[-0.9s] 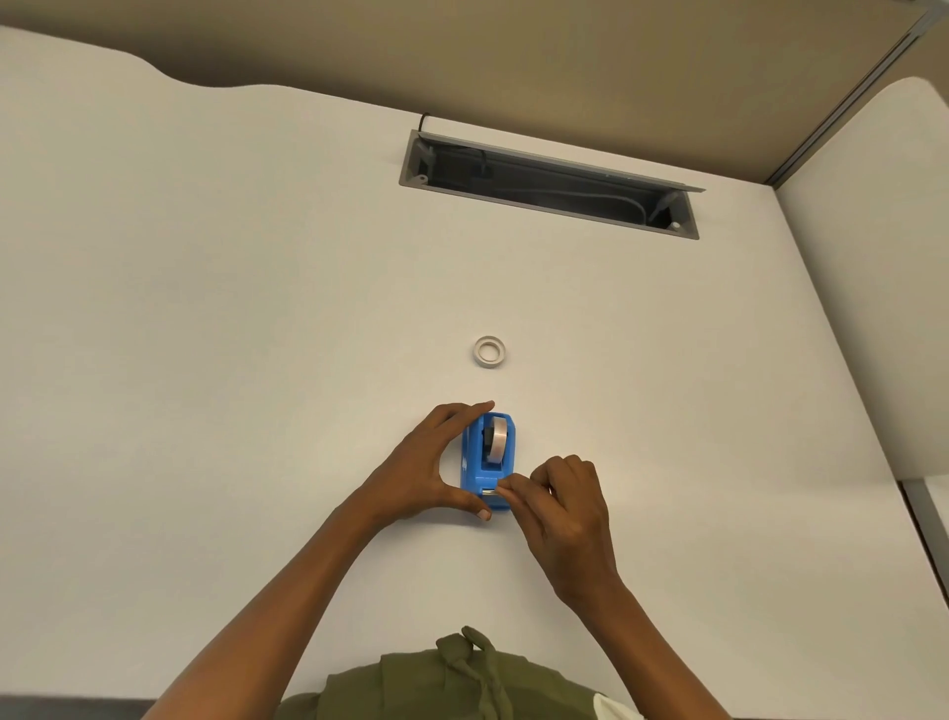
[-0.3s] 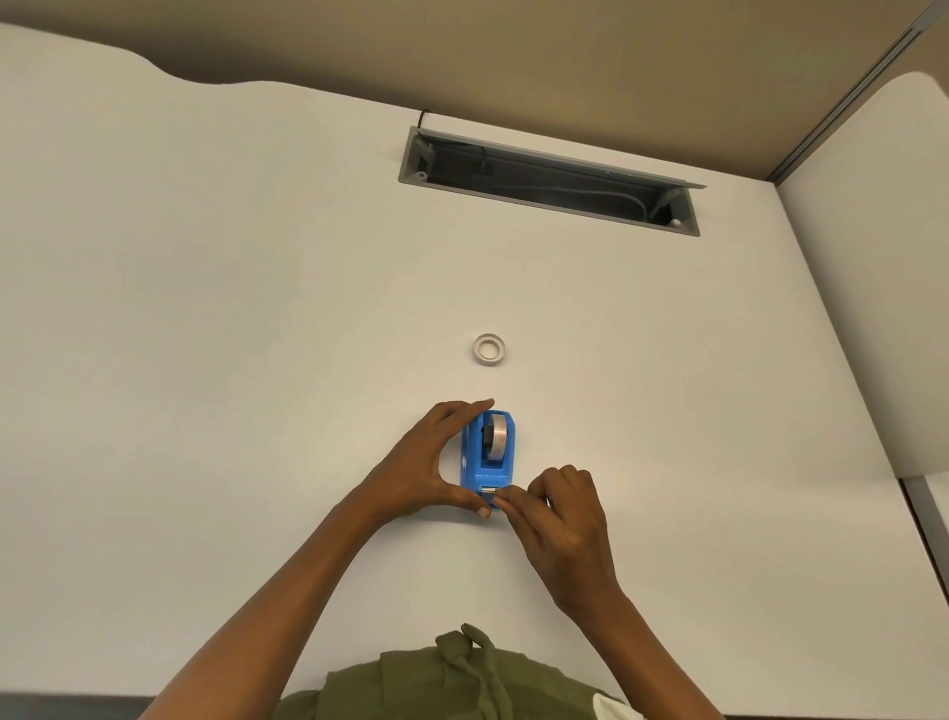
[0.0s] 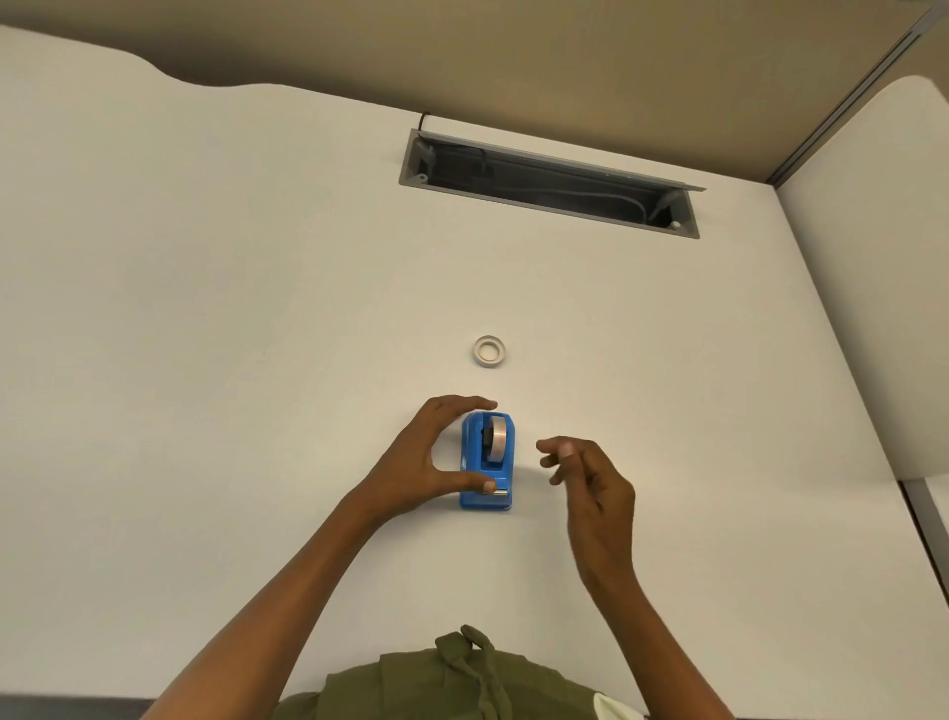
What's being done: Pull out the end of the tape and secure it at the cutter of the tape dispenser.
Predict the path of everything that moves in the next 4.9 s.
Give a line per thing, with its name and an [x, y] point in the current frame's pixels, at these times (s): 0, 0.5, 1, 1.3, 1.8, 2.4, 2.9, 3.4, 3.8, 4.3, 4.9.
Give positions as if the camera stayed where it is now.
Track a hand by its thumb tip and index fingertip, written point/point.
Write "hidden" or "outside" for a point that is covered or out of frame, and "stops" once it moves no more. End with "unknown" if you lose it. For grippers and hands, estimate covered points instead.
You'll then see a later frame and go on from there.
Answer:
left hand: [500, 483]/[492, 402] [501, 470]/[499, 408] [501, 450]/[499, 407] [501, 454]/[496, 404] [495, 453]/[493, 407] [494, 444]/[491, 401] [496, 444]/[490, 404] [496, 455]/[490, 405] stops
right hand: [563, 447]/[540, 447] [550, 442]/[550, 442] [534, 421]/[533, 416] [493, 448]/[501, 417] [492, 419]/[500, 417] [499, 418]/[485, 407] [493, 433]/[489, 412] [486, 434]/[492, 417] [500, 406]/[496, 409] [492, 430]/[488, 428] [497, 418]/[486, 420]

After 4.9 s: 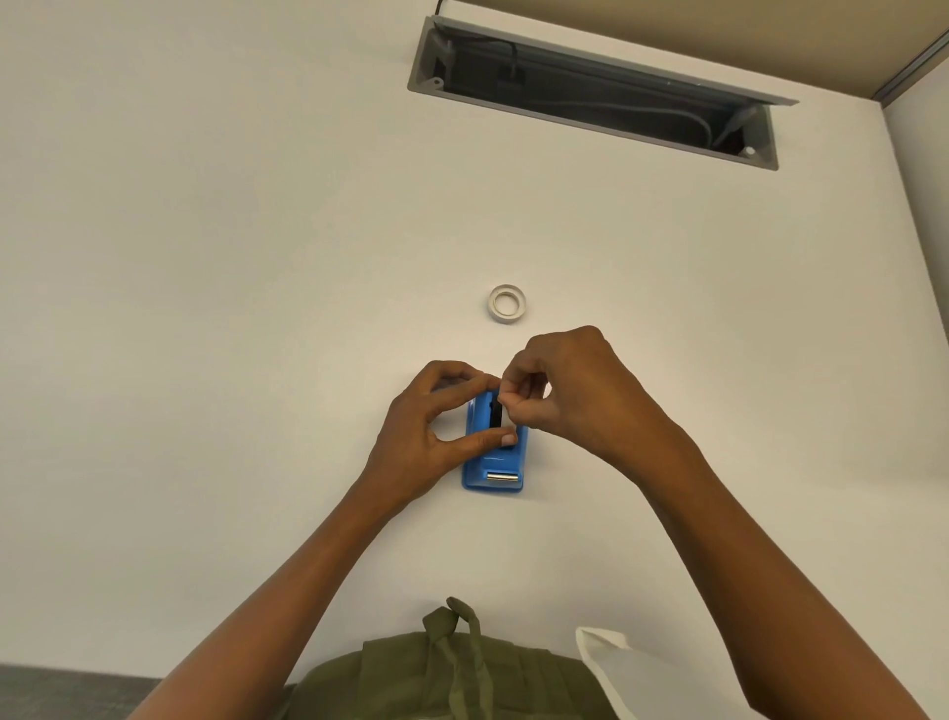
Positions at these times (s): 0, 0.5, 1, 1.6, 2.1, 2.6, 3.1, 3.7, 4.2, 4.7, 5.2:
left hand: [511, 432]/[506, 379] [510, 431]/[503, 378] [511, 432]/[506, 379] [512, 434]/[503, 381] [511, 435]/[502, 379] [513, 434]/[505, 378] [514, 435]/[506, 377] [510, 502]/[503, 370] [512, 493]/[499, 368] [505, 493]/[499, 373] [504, 489]/[500, 374]
right hand: [511, 390]/[498, 391] [502, 418]/[509, 395] [502, 400]/[507, 395] [518, 414]/[516, 401] [513, 394]/[513, 398] [505, 402]/[501, 396] [509, 395]/[506, 400] [512, 428]/[518, 417] [508, 459]/[519, 438] [506, 498]/[520, 472] [495, 516]/[512, 488]

